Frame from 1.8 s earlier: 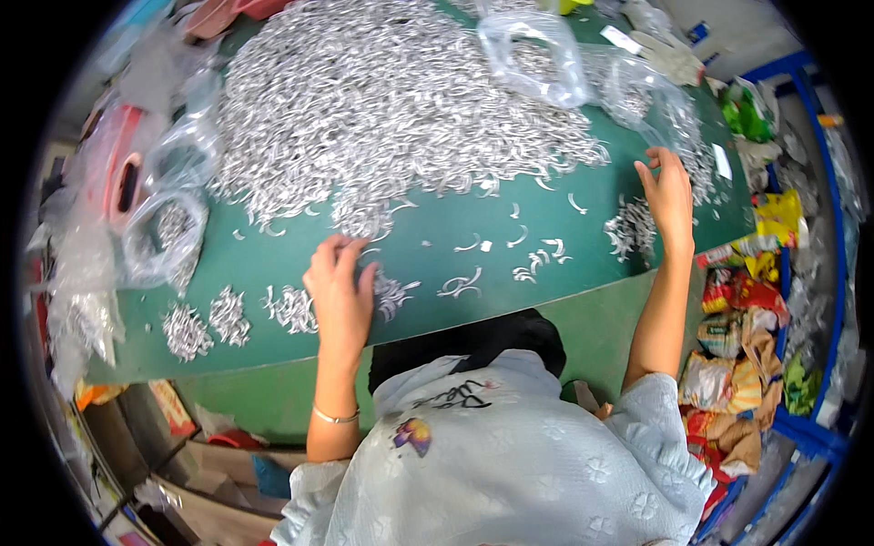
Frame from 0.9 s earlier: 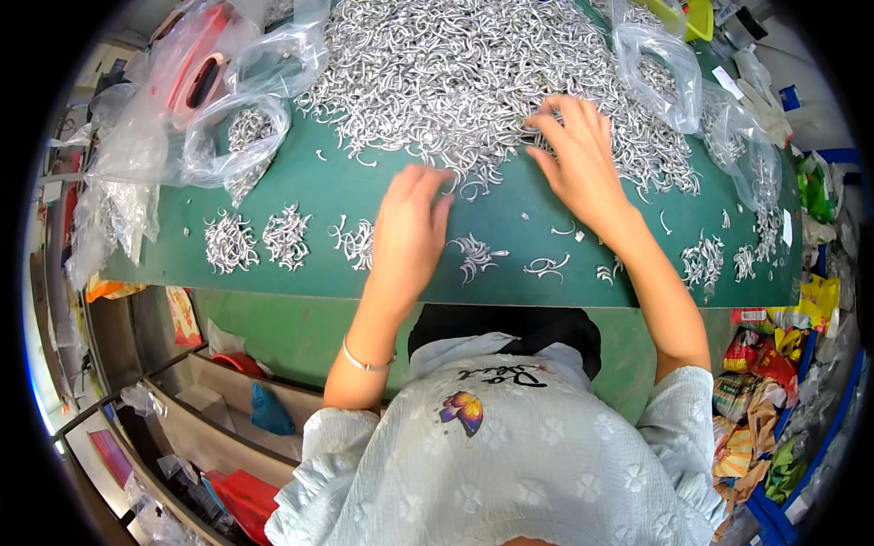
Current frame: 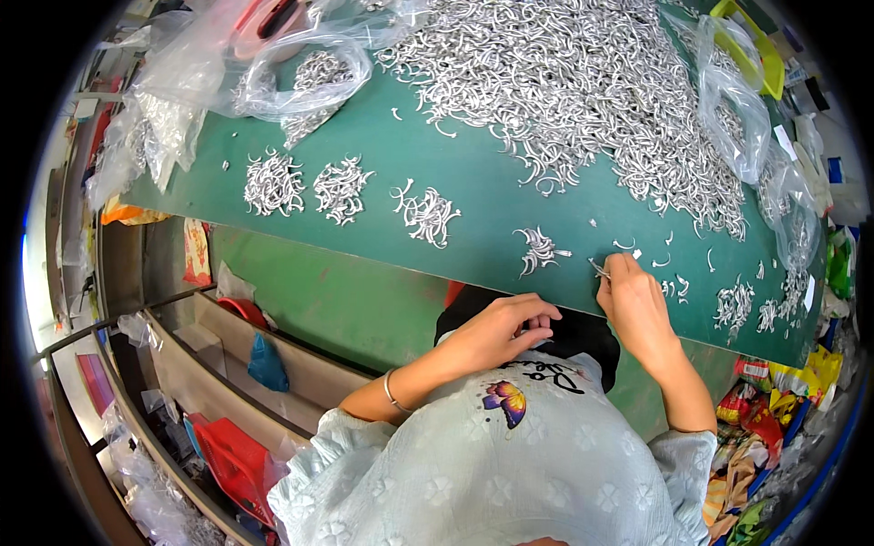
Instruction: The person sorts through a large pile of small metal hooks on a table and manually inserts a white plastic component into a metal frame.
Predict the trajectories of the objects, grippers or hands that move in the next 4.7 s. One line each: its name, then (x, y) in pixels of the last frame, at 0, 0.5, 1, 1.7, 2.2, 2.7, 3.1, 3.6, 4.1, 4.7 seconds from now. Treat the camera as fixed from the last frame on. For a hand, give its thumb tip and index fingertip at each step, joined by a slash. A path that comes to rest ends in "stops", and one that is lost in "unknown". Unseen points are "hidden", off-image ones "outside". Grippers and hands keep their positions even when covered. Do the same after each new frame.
left hand: (547, 334)/(558, 318) (558, 324)/(567, 310) (578, 291)/(586, 277) (481, 236)/(485, 222) (491, 215)/(498, 200) (516, 197)/(523, 180) (515, 194)/(513, 179) (503, 194)/(508, 183) (511, 164)/(521, 147) (517, 202)/(524, 181)
right hand: (608, 282)/(615, 277) (611, 278)/(617, 269) (606, 264)/(614, 265) (545, 214)/(539, 204) (605, 199)/(604, 186) (561, 166)/(560, 144) (627, 163)/(625, 149) (572, 194)/(573, 185) (578, 172)/(572, 165) (595, 176)/(590, 160)

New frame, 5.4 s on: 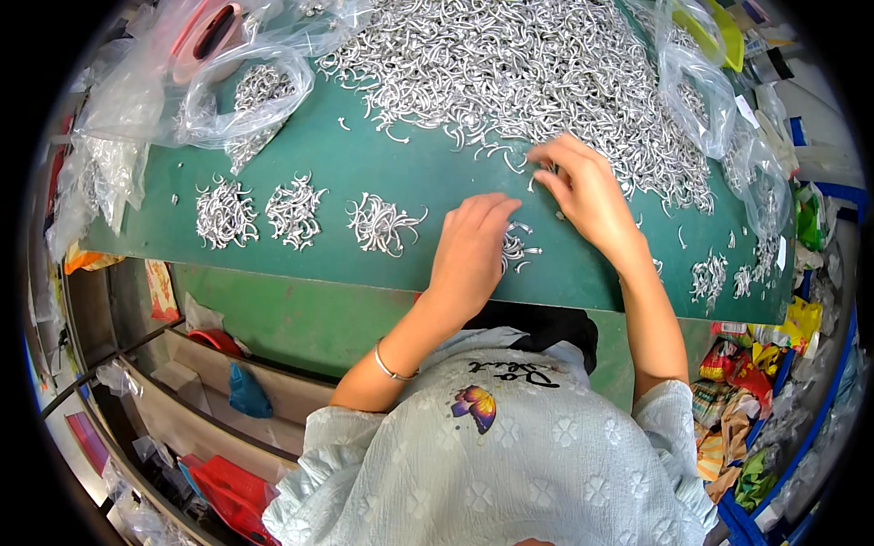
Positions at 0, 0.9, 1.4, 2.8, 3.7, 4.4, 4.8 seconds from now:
left hand: (500, 226)/(516, 202) (486, 219)/(492, 192) (478, 194)/(488, 164) (469, 199)/(478, 182) (475, 200)/(483, 181) (492, 205)/(494, 184) (488, 207)/(497, 192)
right hand: (535, 176)/(534, 160) (545, 173)/(546, 163) (573, 175)/(575, 167) (517, 161)/(519, 154) (501, 181)/(504, 172) (558, 190)/(558, 179) (549, 176)/(555, 134)

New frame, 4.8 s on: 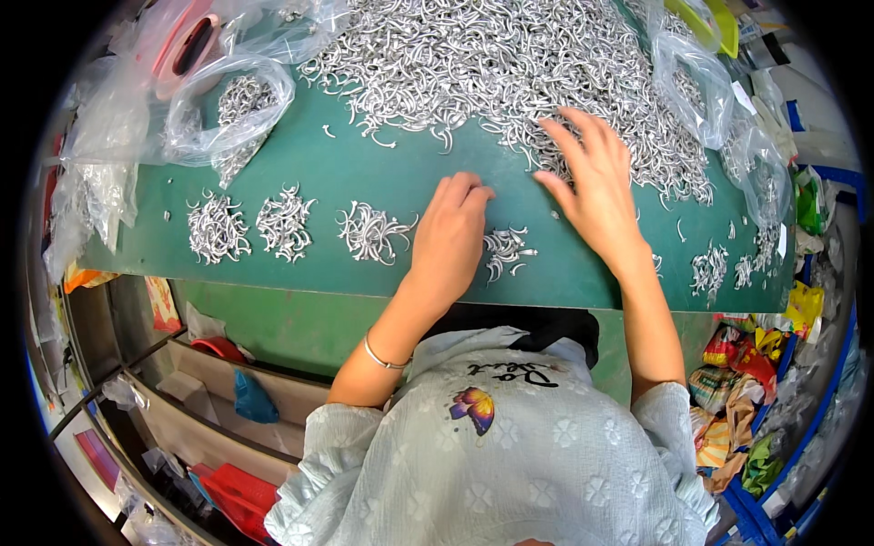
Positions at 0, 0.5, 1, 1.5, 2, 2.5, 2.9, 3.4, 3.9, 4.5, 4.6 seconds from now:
right hand: (543, 173)/(547, 130) (619, 165)/(621, 154) (519, 176)/(523, 171) (555, 181)/(558, 175) (560, 179)/(562, 173) (507, 157)/(509, 145) (549, 184)/(548, 181) (503, 149)/(501, 129) (550, 147)/(551, 133) (524, 213)/(532, 201) (512, 173)/(518, 159)

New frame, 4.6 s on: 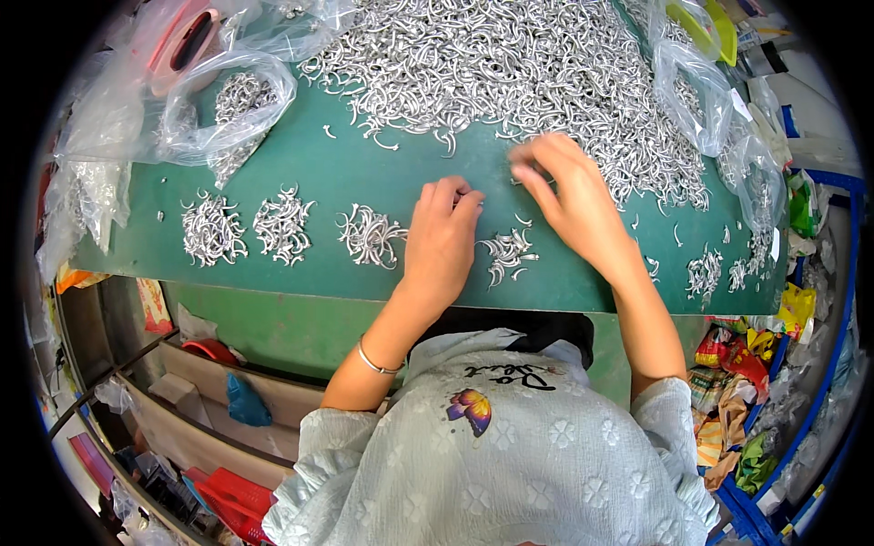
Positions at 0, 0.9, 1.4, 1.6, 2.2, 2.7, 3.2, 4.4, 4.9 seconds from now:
left hand: (473, 211)/(480, 197) (469, 218)/(477, 191) (476, 217)/(485, 203) (477, 227)/(487, 209) (478, 224)/(487, 203) (479, 227)/(491, 209) (479, 230)/(495, 206) (475, 234)/(492, 211) (482, 228)/(494, 207)
right hand: (514, 177)/(520, 163) (482, 167)/(480, 152) (477, 144)/(477, 137) (464, 128)/(461, 117) (454, 143)/(449, 128) (509, 152)/(518, 142) (512, 141)/(514, 132) (463, 140)/(466, 136) (460, 134)/(452, 132)

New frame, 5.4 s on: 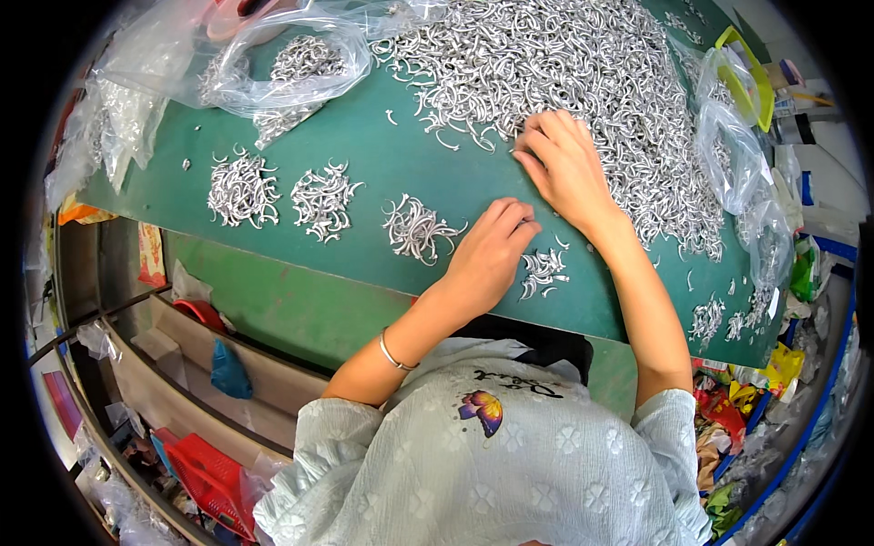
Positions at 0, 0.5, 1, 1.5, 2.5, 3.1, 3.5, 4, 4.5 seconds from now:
left hand: (521, 239)/(533, 226) (521, 241)/(532, 222) (522, 235)/(532, 202) (520, 245)/(543, 225) (511, 245)/(537, 225) (508, 244)/(539, 217) (514, 246)/(538, 223) (521, 244)/(544, 226) (505, 241)/(542, 202)
right hand: (521, 158)/(521, 146) (530, 179)/(532, 174) (530, 196)/(532, 190) (503, 141)/(517, 136) (504, 143)/(501, 133) (531, 177)/(531, 165) (543, 135)/(540, 127) (537, 166)/(544, 163) (583, 207)/(582, 197)

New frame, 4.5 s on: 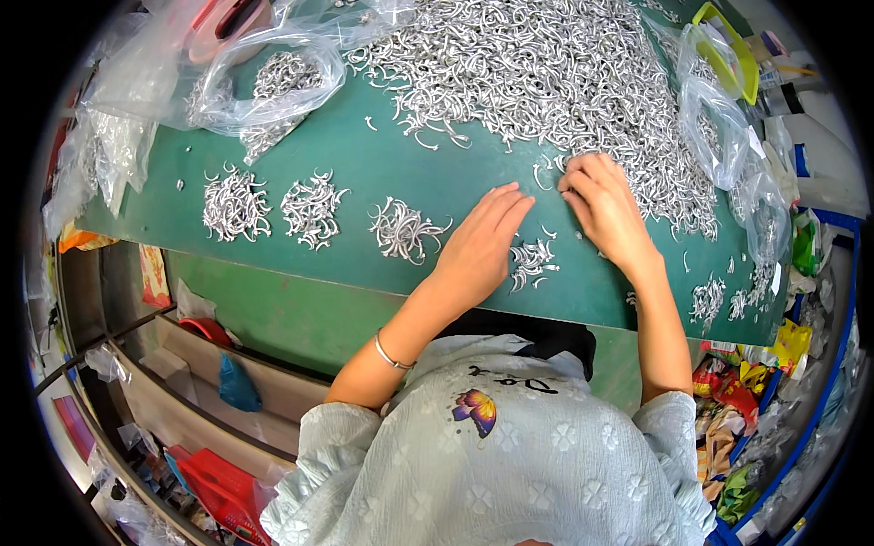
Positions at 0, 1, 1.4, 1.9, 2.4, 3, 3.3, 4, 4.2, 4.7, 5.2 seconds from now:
handful of small metal hooks: hidden (499, 215) (500, 216) (498, 214) (479, 236) hidden hidden (595, 300) (618, 283) (651, 287) hidden
left hand: (493, 236)/(526, 194) (491, 248)/(495, 201) (493, 236)/(499, 207) (484, 227)/(490, 200) (468, 317)/(488, 315) (446, 266)/(485, 272) (451, 284)/(472, 279) (602, 269)/(616, 285) (618, 266)/(628, 259) (642, 267)/(651, 245) (611, 273)/(630, 260)
right hand: (568, 196)/(567, 186) (513, 236)/(497, 199) (507, 228)/(495, 199) (502, 232)/(492, 200) (486, 246)/(470, 224) (468, 310)/(454, 296) (463, 328)/(449, 318) (657, 301)/(662, 284) (661, 304)/(665, 285) (637, 298)/(663, 276) (637, 280)/(651, 274)

